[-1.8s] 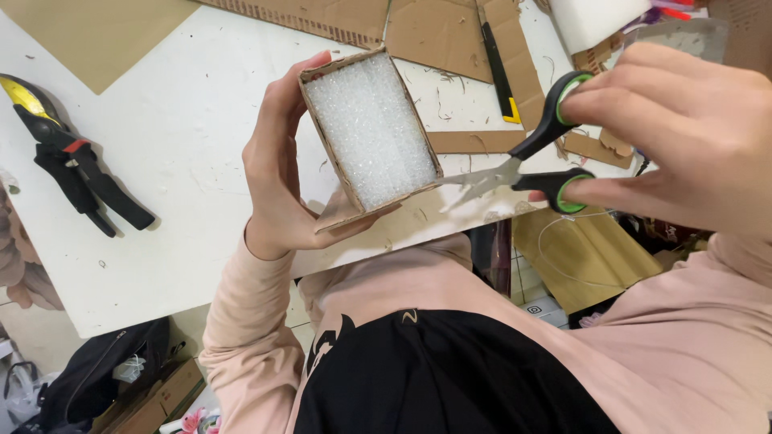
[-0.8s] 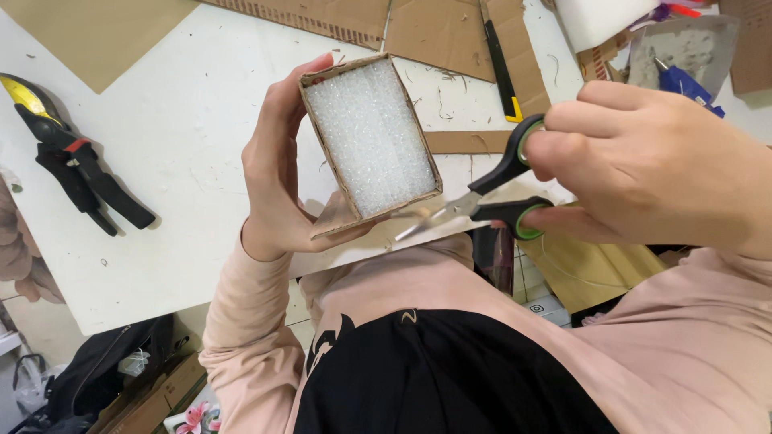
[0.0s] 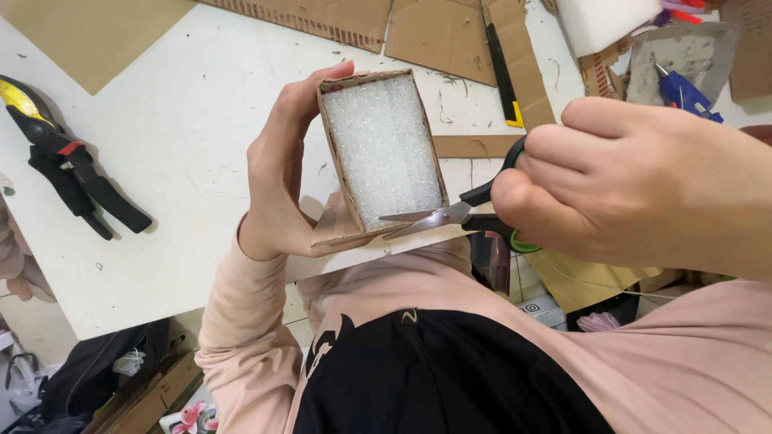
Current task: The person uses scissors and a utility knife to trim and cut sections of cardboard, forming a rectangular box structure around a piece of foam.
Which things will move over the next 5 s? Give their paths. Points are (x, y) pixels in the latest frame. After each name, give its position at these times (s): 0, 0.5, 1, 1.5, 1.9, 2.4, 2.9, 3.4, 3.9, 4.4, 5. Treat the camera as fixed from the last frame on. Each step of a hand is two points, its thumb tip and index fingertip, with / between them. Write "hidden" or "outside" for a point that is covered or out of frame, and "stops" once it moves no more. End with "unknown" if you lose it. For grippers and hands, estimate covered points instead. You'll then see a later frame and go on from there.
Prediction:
foam-filled cardboard box: (380, 154) (381, 153) (363, 137) (251, 89) (386, 103) (440, 112) (460, 113) (459, 111) (455, 100) (448, 99) (440, 103)
black and green scissors: (468, 212) (468, 205) (548, 91) (519, 133) (512, 202) (507, 201) (515, 200) (517, 201) (506, 196) (494, 193) (496, 207)
left hand: (382, 216)/(334, 76) (380, 222)/(334, 77) (397, 167)/(268, 115) (320, 227)/(321, 195) (388, 191)/(398, 192) (428, 179)/(442, 209) (441, 190)/(463, 203) (439, 188)/(455, 201) (442, 176)/(461, 187) (431, 172)/(452, 168) (408, 144)/(429, 148)
right hand: (501, 192)/(550, 190) (515, 180)/(551, 196) (524, 138)/(570, 67) (497, 159)/(511, 121) (537, 251)/(525, 202) (530, 244)/(557, 181) (526, 238)/(560, 176) (534, 245)/(564, 179) (526, 242)/(516, 153) (526, 234)/(524, 151) (532, 261)/(539, 166)

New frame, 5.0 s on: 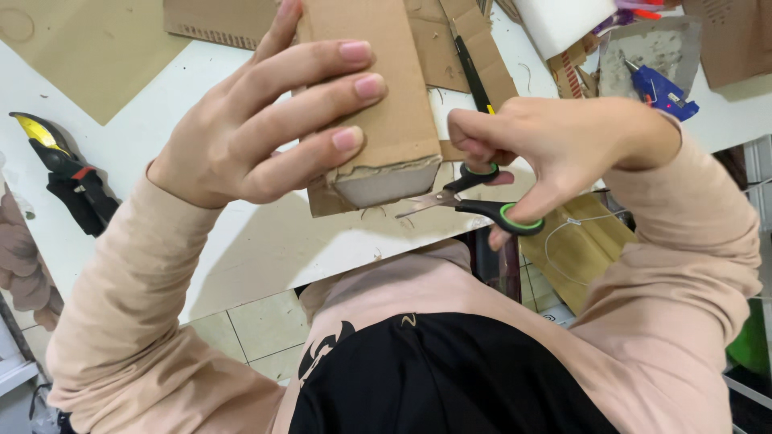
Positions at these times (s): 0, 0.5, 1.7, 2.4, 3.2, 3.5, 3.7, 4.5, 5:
foam-filled cardboard box: (365, 96) (342, 69) (382, 138) (377, 146) (198, 72) (302, 90) (312, 116) (373, 204) (381, 215)
black and green scissors: (458, 199) (507, 151) (483, 203) (471, 205) (486, 36) (457, 39) (485, 54) (474, 151) (474, 166)
left hand: (348, 136)/(354, 133) (365, 150)/outside (384, 233)/(351, 60) (384, 232)/(353, 76) (307, 139)/(301, 143) (344, 129)/(215, 19) (345, 183)/(234, 28) (357, 287)/(349, 127) (360, 279)/(358, 140)
right hand: (497, 248)/(493, 157) (525, 187)/(591, 117) (521, 206)/(578, 190) (518, 222)/(549, 189) (427, 83)/(458, 31) (412, 75)/(470, 42) (450, 87)/(503, 35) (498, 176)/(526, 130) (510, 180)/(529, 154)

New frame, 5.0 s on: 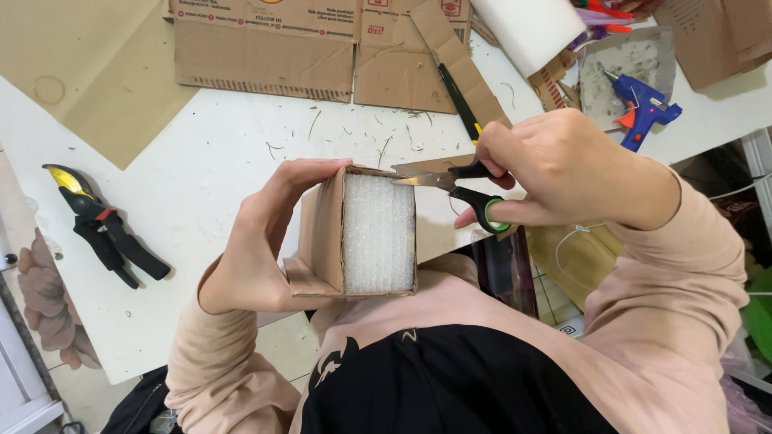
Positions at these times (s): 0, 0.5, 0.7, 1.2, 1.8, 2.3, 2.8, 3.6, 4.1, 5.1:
foam-filled cardboard box: (365, 233) (366, 239) (365, 239) (365, 244) (367, 246) (370, 251) stops
black and green scissors: (455, 182) (456, 186) (466, 181) (457, 195) (449, 193) (455, 200) (451, 205) (451, 205) (452, 206) (448, 200)
left hand: (351, 293)/(341, 167) (353, 298)/(339, 174) (353, 298)/(339, 173) (354, 296)/(342, 180) (360, 292)/(351, 181) (368, 302)/(355, 188) (364, 306)/(353, 192) (368, 303)/(360, 196) (358, 303)/(359, 199) (366, 306)/(353, 194)
right hand: (490, 192)/(503, 167) (487, 184)/(513, 184) (485, 222)/(508, 161) (478, 227)/(503, 181) (468, 214)/(502, 182) (480, 207)/(509, 191) (471, 212)/(512, 203) (482, 220)/(511, 193) (478, 223)/(509, 193) (480, 220)/(499, 182)

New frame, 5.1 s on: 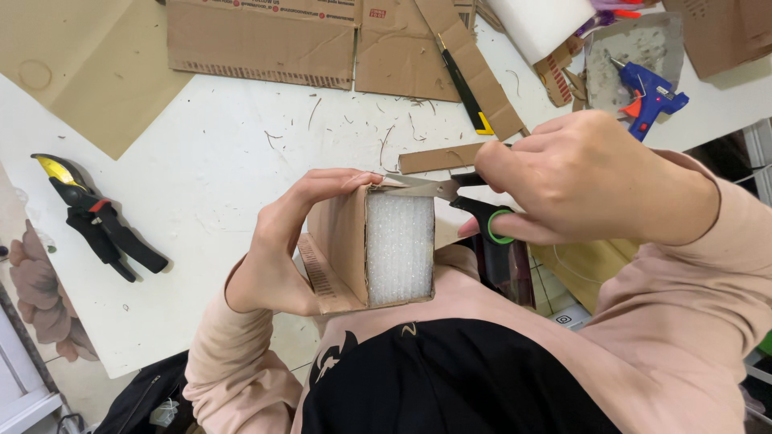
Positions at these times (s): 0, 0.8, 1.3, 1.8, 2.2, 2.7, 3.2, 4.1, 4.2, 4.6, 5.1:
foam-filled cardboard box: (375, 245) (378, 244) (370, 232) (362, 229) (355, 235) (302, 250) (308, 232) (308, 237) (311, 237) (332, 249) (341, 260)
black and green scissors: (456, 190) (448, 191) (462, 134) (443, 67) (343, 151) (409, 106) (435, 160) (405, 172) (400, 179) (418, 176) (416, 198)
left hand: (374, 299)/(361, 184) (375, 297)/(364, 180) (362, 284)/(346, 168) (351, 302)/(346, 166) (330, 307)/(339, 173) (234, 264)/(297, 162) (233, 243)/(338, 152) (244, 272)/(352, 176) (244, 277)/(347, 173) (299, 315)/(326, 181) (314, 326)/(333, 193)
right hand: (488, 211)/(509, 172) (488, 164)/(519, 198) (453, 177)/(520, 146) (409, 137)/(444, 63) (392, 146)/(355, 99) (459, 96)/(437, 75) (461, 172)/(436, 121) (413, 220)/(412, 167) (414, 222)/(414, 176) (436, 218)/(440, 170) (456, 215)/(463, 189)

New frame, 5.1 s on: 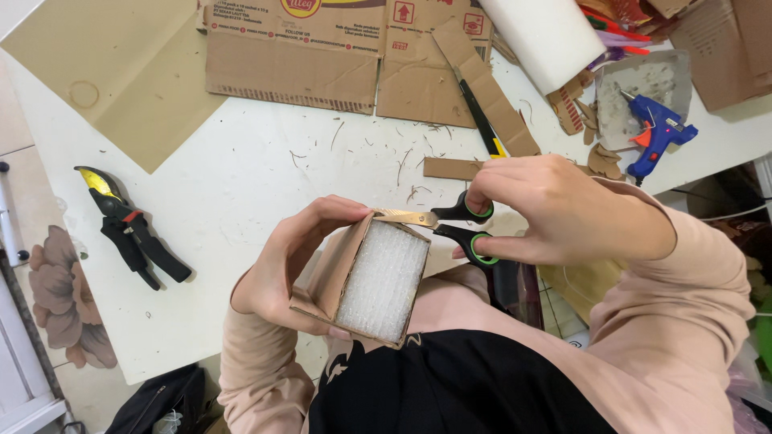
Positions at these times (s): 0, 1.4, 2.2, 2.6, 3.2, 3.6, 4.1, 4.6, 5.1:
foam-filled cardboard box: (368, 277) (364, 248) (326, 267) (342, 273) (342, 274) (367, 252) (381, 252) (380, 247) (387, 255)
black and green scissors: (437, 221) (435, 189) (422, 196) (427, 205) (443, 185) (449, 174) (436, 180) (432, 175) (429, 186)
left hand: (340, 340)/(362, 215) (322, 304)/(357, 186) (267, 263)/(356, 202) (279, 269)/(378, 221) (278, 271)/(382, 227) (342, 317)/(357, 187) (380, 312)/(352, 191) (389, 300)/(351, 183) (373, 304)/(353, 200)
right hand: (475, 238)/(482, 214) (473, 209)/(476, 186) (457, 220)/(454, 175) (470, 214)/(460, 180) (487, 197)/(473, 177) (466, 224)/(474, 178) (464, 221)/(464, 171) (467, 212)/(463, 160) (473, 198)/(470, 162)

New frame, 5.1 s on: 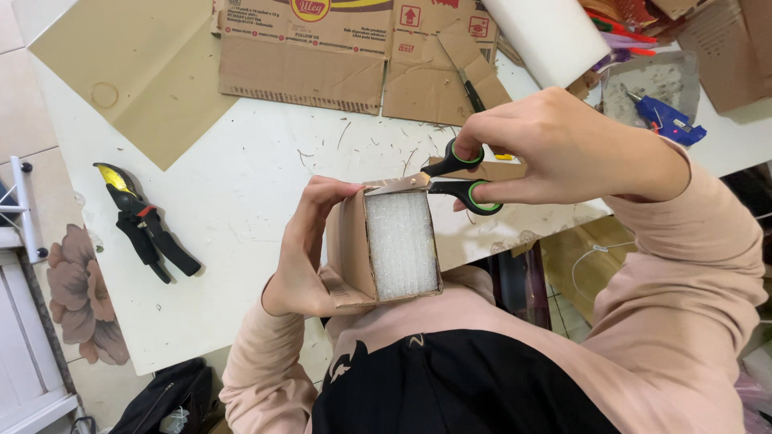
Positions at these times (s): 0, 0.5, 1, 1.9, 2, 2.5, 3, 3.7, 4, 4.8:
foam-filled cardboard box: (388, 245) (389, 245) (381, 253) (387, 261) (387, 264) (313, 273) (316, 320) (332, 316) (342, 312) (306, 197)
black and green scissors: (431, 180) (429, 180) (436, 167) (464, 175) (466, 178) (607, 52) (447, 219) (434, 203) (434, 208) (460, 117)
left hand: (374, 293)/(356, 191) (375, 293)/(355, 192) (362, 310)/(364, 193) (375, 315)/(392, 207) (376, 319)/(394, 213) (296, 334)/(309, 219) (241, 349)/(359, 257) (271, 337)/(376, 259) (282, 333)/(382, 255) (316, 230)/(247, 148)
right hand: (474, 191)/(471, 156) (470, 189)/(477, 161) (480, 162)/(492, 137) (507, 163)/(510, 144) (507, 168)/(511, 148) (632, 72)/(654, 46) (487, 230)/(471, 190) (475, 218)/(468, 178) (474, 223)/(467, 183) (476, 140)/(472, 122)

